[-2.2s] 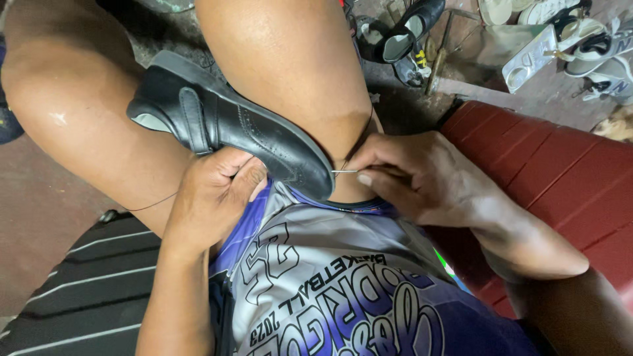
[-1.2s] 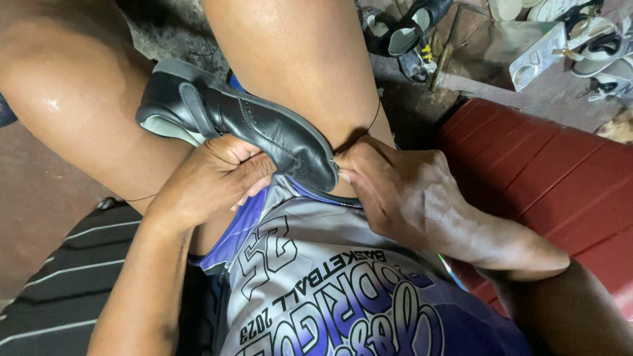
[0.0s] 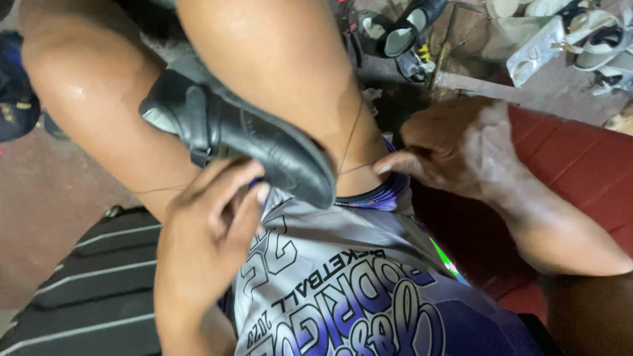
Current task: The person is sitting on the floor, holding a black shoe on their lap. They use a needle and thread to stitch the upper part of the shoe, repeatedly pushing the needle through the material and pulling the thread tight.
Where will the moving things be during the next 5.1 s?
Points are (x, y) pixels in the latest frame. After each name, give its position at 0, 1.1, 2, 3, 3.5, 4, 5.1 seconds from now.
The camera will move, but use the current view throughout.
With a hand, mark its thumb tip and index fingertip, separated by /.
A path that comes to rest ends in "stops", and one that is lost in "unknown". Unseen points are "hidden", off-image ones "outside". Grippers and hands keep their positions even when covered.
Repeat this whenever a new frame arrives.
black leather strap shoe: (240, 136) (238, 128) (229, 134) (243, 122) (253, 143) (249, 141) (247, 144)
stitching awl needle: hidden (394, 167) hidden (356, 178) (365, 168) (357, 170) (353, 193)
thin black thread: (160, 190) (186, 180) (175, 184) (131, 192) (151, 197) (175, 194) (154, 196)
left hand: (260, 184)/(255, 172) (311, 208)/(319, 153) (362, 222)/(323, 110) (254, 192)/(250, 160) (239, 204)/(202, 232) (126, 224)/(126, 230) (269, 176)/(242, 191)
right hand: (375, 172)/(432, 156) (366, 195)/(370, 191) outside (317, 201)/(323, 140) (331, 190)/(327, 141) (324, 193)/(322, 144) (344, 228)/(342, 151)

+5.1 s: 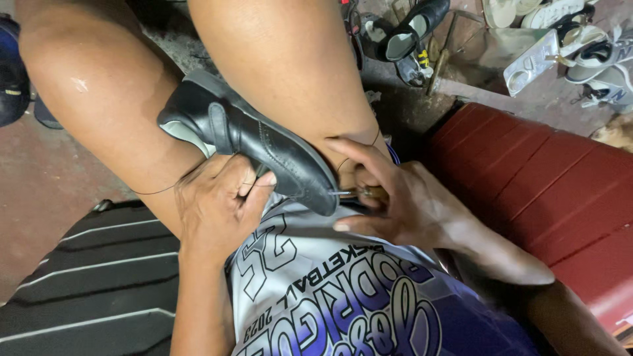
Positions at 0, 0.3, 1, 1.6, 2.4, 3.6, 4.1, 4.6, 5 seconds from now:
black leather strap shoe: (251, 140) (250, 138) (254, 133) (247, 141) (249, 154) (244, 140) (240, 128) (256, 147) (268, 156)
stitching awl needle: (356, 192) (367, 190) (346, 182) hidden hidden (337, 181) (327, 181) (350, 176) (364, 171)
thin black thread: (156, 192) (159, 189) (176, 181) (163, 187) (178, 186) (178, 186) (178, 186) (178, 186) (191, 209)
left hand: (273, 173)/(245, 188) (271, 175)/(238, 189) (264, 188)/(264, 172) (273, 192)/(262, 181) (305, 225)/(305, 204) (316, 193)/(307, 183) (317, 187)/(308, 177) (255, 222)/(255, 217) (192, 220)/(168, 215)
right hand: (347, 226)/(345, 149) (341, 246)/(347, 151) (332, 217)/(344, 180) (352, 175)/(361, 196) (379, 188)/(359, 179) (365, 189)/(337, 172) (350, 183)/(333, 173) (364, 175)/(355, 171) (376, 171)/(366, 165)

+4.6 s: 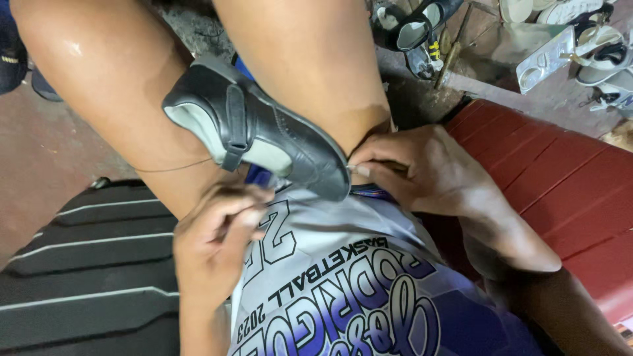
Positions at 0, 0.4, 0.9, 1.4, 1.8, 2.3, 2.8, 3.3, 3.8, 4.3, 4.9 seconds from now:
black leather strap shoe: (259, 129) (272, 140) (272, 140) (272, 140) (272, 140) (276, 131) (271, 132) (272, 135) (274, 137) (282, 130) (282, 130)
stitching awl needle: (353, 168) (367, 165) (376, 164) (378, 162) (362, 167) (349, 173) (346, 174) (351, 179) hidden hidden hidden
thin black thread: (173, 168) (186, 190) (187, 195) (188, 196) (172, 191) (182, 180) (182, 181) (179, 185) (184, 183) (197, 180) (215, 178)
left hand: (251, 209)/(252, 203) (186, 203)/(161, 196) (233, 198)/(222, 201) (256, 209)/(245, 207) (251, 173)/(260, 166) (296, 167)/(286, 185) (300, 169)/(306, 177) (289, 173)/(279, 178) (289, 176)/(288, 168) (328, 202)/(309, 177) (344, 170)/(341, 164)
right hand: (367, 168)/(358, 164) (380, 166)/(370, 159) (390, 167)/(376, 158) (391, 165)/(379, 159) (376, 168)/(360, 162) (374, 176)/(362, 174) (364, 182)/(359, 173) (362, 183)/(370, 180) (363, 188)/(405, 179) (385, 176)/(430, 178) (377, 217)/(391, 200)

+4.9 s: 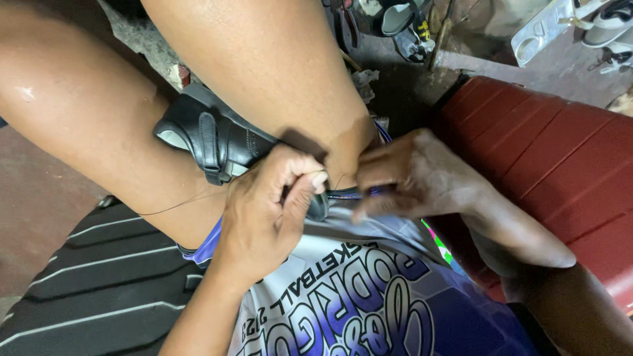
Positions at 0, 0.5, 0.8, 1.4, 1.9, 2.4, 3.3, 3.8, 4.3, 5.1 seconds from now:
black leather strap shoe: (239, 146) (239, 146) (240, 144) (225, 155) (239, 156) (240, 156) (237, 154) (234, 153) (237, 152) (228, 158)
stitching awl needle: hidden (417, 174) (340, 173) (362, 177) (384, 180) (354, 186) (347, 183) (339, 190) (380, 166) hidden
thin black thread: (178, 205) (181, 204) (180, 202) (169, 211) (344, 169) (212, 211) (165, 202) (162, 205) (157, 199) (159, 210)
left hand: (317, 177)/(314, 171) (348, 215)/(350, 145) (353, 221)/(317, 115) (344, 216)/(286, 99) (209, 204)/(195, 192) (161, 221)/(163, 265) (269, 188)/(262, 184) (262, 188)/(238, 216) (243, 191)/(246, 181) (249, 200)/(244, 188)
right hand: (358, 220)/(375, 199) (397, 206)/(398, 209) (338, 162)/(339, 166) (399, 175)/(379, 148) (366, 204)/(356, 156) (317, 212)/(319, 165) (318, 216)/(316, 159) (316, 239)/(314, 170) (372, 174)/(375, 189) (333, 164)/(335, 183)

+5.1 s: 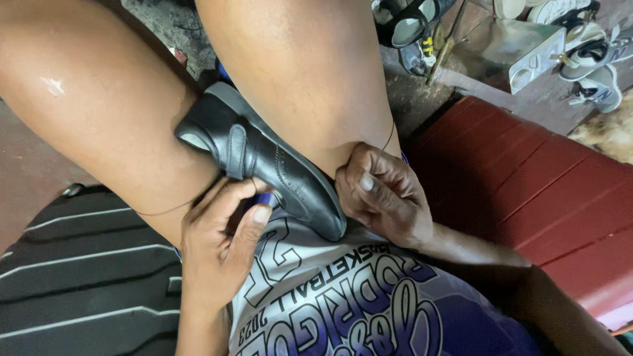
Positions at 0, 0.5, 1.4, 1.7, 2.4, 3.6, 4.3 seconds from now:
black leather strap shoe: (263, 161) (270, 158) (276, 155) (277, 156) (278, 176) stops
stitching awl needle: hidden hidden (338, 203) (343, 198) (351, 195) (379, 178) (387, 180)
thin black thread: (168, 210) (183, 197) (183, 197) (183, 197) (183, 197) (173, 206) (175, 207)
left hand: (266, 204)/(261, 191) (306, 214)/(308, 192) (309, 209)/(308, 188) (326, 209)/(319, 194) (244, 226)/(244, 224) (285, 212)/(275, 203) (286, 214)/(286, 211)
right hand: (366, 175)/(362, 194) (383, 196)/(366, 182) (376, 214)/(344, 197) (380, 210)/(352, 191) (366, 194)/(356, 187) (392, 181)/(380, 173) (396, 182)/(387, 176)

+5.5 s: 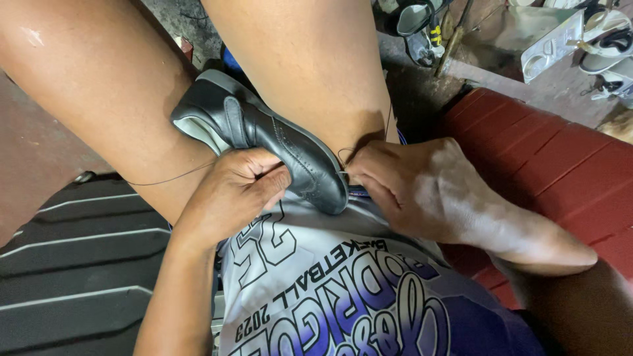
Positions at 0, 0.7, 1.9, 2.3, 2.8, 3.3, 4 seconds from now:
stitching awl needle: (345, 173) (351, 171) hidden hidden (377, 173) (391, 169) (413, 162)
thin black thread: (170, 179) (173, 176) (187, 178) (194, 175) (189, 178) (174, 184) (157, 183)
left hand: (290, 172)/(281, 191) (291, 176)/(288, 178) (372, 167)/(365, 147) (336, 172)/(337, 118) (373, 203)/(367, 87) (376, 204)/(345, 78) (248, 188)/(262, 175)
right hand: (361, 172)/(361, 176) (368, 184)/(361, 173) (393, 161)/(422, 162) (459, 176)/(439, 188) (349, 190)/(354, 180) outside/(569, 10) (393, 191)/(385, 141)

